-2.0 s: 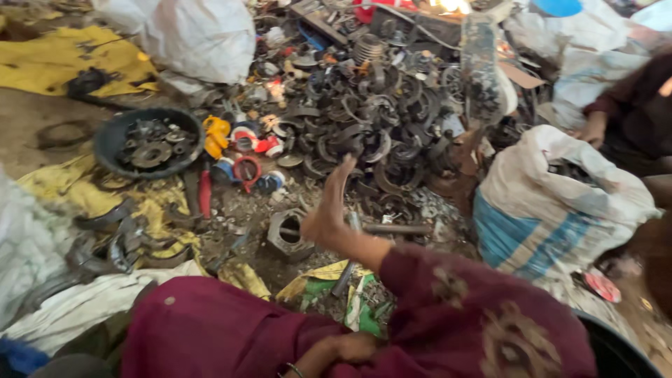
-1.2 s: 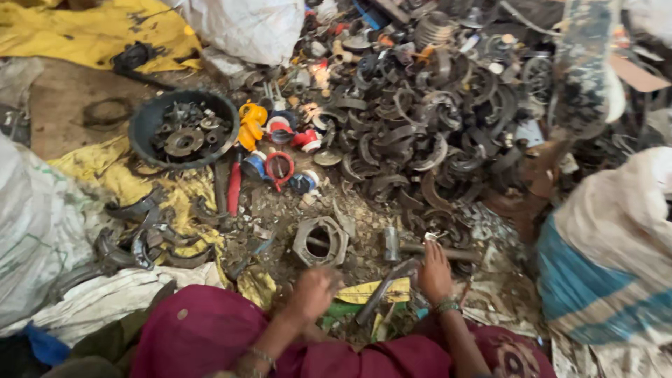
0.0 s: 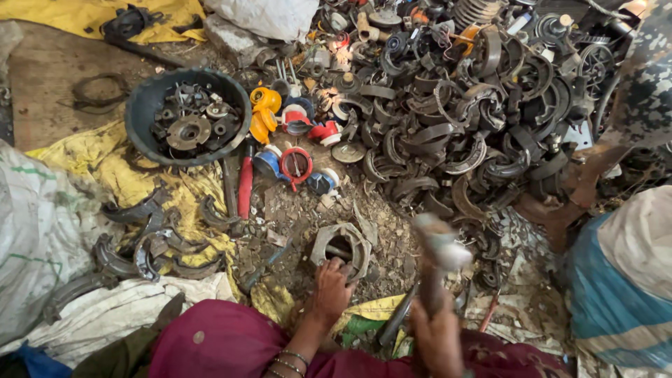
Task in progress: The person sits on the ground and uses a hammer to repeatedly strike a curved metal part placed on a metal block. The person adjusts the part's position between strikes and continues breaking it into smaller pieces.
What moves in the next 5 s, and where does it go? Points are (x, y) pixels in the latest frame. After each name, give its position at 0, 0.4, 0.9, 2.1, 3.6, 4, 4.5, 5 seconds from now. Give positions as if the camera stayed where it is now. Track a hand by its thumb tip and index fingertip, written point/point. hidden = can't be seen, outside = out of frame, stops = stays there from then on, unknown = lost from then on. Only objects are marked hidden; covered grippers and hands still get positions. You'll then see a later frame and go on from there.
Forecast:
steel hammer with wooden handle: (434, 271) (460, 258) (413, 272) (398, 297) (395, 292) stops
left hand: (354, 282)/(349, 270) (352, 284)/(350, 266) (353, 287)/(352, 267) (351, 257)/(346, 234) (346, 259)/(339, 252) (342, 258)/(335, 253) stops
right hand: (414, 302)/(423, 294) (443, 300)/(443, 295) (409, 302)/(411, 300) (394, 316)/(398, 318) (387, 317)/(391, 314) (388, 314)/(392, 314) (387, 314)/(391, 313) (387, 313)/(395, 309)

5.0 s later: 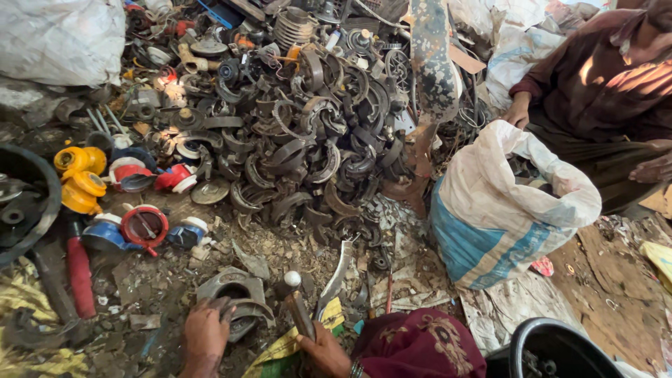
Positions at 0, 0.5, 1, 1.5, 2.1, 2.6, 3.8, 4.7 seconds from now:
left hand: (233, 309)/(226, 299) (227, 314)/(222, 304) (228, 313)/(221, 303) (233, 311)/(227, 300) (230, 308)/(225, 299) (230, 308)/(225, 301) (232, 307)/(224, 301) (267, 320)/(256, 303)
right hand: (298, 338)/(305, 329) (616, 186)/(612, 144) (600, 217)/(622, 173) (375, 261)/(388, 233) (518, 205)/(520, 191) (481, 223)/(483, 210) (583, 164)/(586, 143) (308, 342)/(302, 345)

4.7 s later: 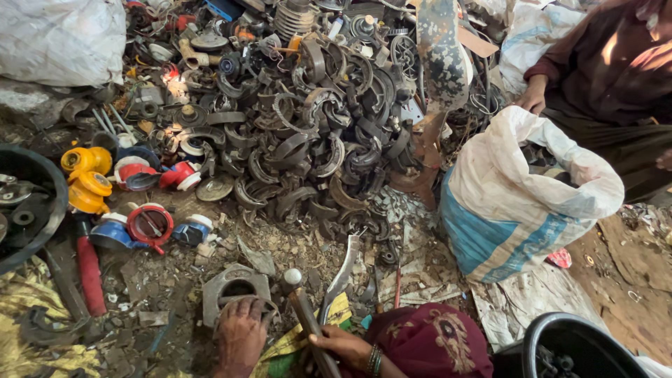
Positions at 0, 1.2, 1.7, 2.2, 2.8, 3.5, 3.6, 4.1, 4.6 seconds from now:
left hand: (271, 315)/(261, 298) (245, 294)/(222, 273) (253, 304)/(244, 283) (245, 313)/(241, 298) (243, 300)/(242, 290) (244, 302)/(245, 292) (244, 301)/(244, 292) (248, 303)/(256, 282) (285, 319)/(252, 291)
right hand: (312, 337)/(308, 339) (311, 335)/(308, 335) (444, 239)/(421, 220) (385, 281)/(375, 288) (308, 334)/(303, 332) stops

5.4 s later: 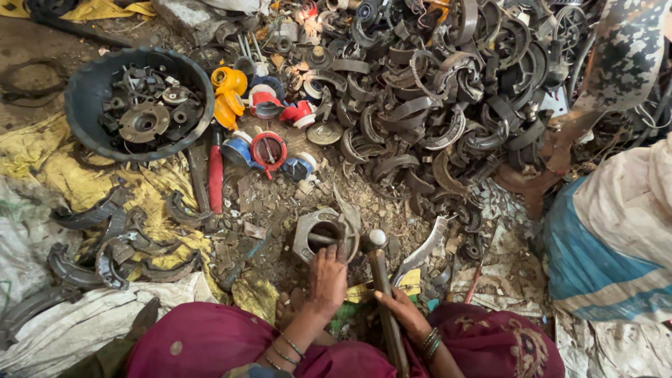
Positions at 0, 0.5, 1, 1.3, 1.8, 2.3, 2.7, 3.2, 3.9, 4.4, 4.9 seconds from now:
steel hammer with wooden handle: (382, 287) (383, 288) (384, 283) (380, 283) (377, 285) (381, 280) (383, 278) (378, 280) (386, 284) (420, 267) (381, 277)
curved metal brake shoe: (351, 234) (350, 240) (360, 240) (360, 240) (360, 240) (355, 243) (352, 245) (349, 248) (350, 239) (343, 233) (344, 240)
left hand: (340, 266)/(340, 240) (351, 272)/(339, 237) (383, 298)/(370, 237) (350, 270)/(353, 226) (309, 238)/(349, 225) (318, 238)/(345, 231) (325, 240)/(351, 234) (344, 255)/(338, 242) (336, 268)/(332, 262) (333, 260)/(333, 261) (335, 267)/(334, 264)
right hand: (378, 294)/(373, 294) (380, 295)/(375, 295) (379, 300)/(372, 298) (376, 299)/(371, 296) (376, 300)/(372, 298) (377, 299)/(370, 295) (377, 298)/(371, 296) (375, 299)/(371, 296) (380, 292)/(378, 293) (405, 300)/(411, 287) (376, 299)/(381, 287)

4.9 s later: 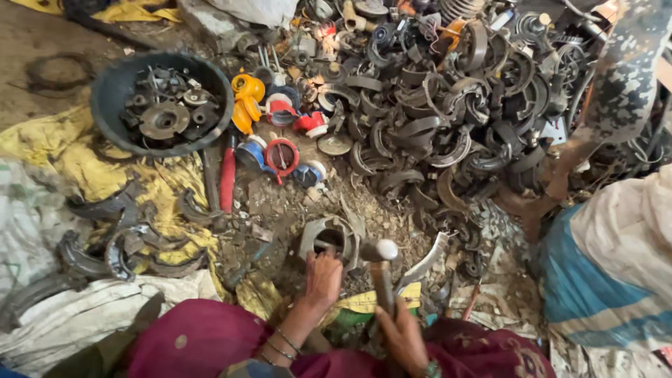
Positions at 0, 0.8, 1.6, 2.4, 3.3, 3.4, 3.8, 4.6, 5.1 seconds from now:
steel hammer with wooden handle: (383, 283) (441, 275) (478, 277) (543, 295) (423, 288) (392, 291) (523, 298) (478, 279) (504, 301)
curved metal brake shoe: (348, 246) (347, 240) (349, 244) (348, 241) (353, 240) (351, 245) (353, 241) (364, 241) (354, 234)
left hand: (337, 272)/(336, 269) (335, 269)/(335, 271) (339, 271)/(339, 269) (339, 266)/(340, 265) (347, 267)/(349, 262) (342, 265)/(346, 259) (345, 266)/(352, 252) (351, 268)/(349, 261) (347, 267)/(344, 261)
right hand: (377, 305)/(382, 294) (430, 300)/(428, 301) (445, 304)/(442, 289) (474, 307)/(469, 291) (409, 304)/(409, 303) (392, 304)/(397, 302) (472, 313)/(465, 297) (451, 307)/(451, 290) (463, 324)/(465, 300)

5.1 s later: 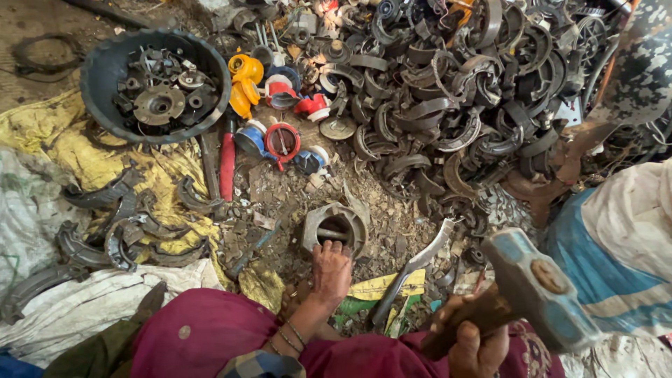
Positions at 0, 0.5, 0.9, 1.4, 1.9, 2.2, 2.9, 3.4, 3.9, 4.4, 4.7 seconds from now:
steel hammer with wooden handle: (509, 301) (401, 272) (536, 323) (467, 267) (395, 276) (586, 289) (600, 291) (472, 249) (390, 279) (510, 284) (403, 278)
curved metal brake shoe: (355, 228) (343, 222) (342, 223) (340, 222) (339, 228) (340, 226) stops
right hand: (466, 325)/(468, 300) (399, 301)/(400, 298) (457, 324)/(455, 305) (450, 298)/(442, 293) (394, 295)/(397, 292) (469, 294)/(464, 278) (470, 286)/(466, 278) (455, 281)/(450, 280) (400, 298)/(404, 297) (462, 304)/(454, 295) (404, 297)/(408, 298)

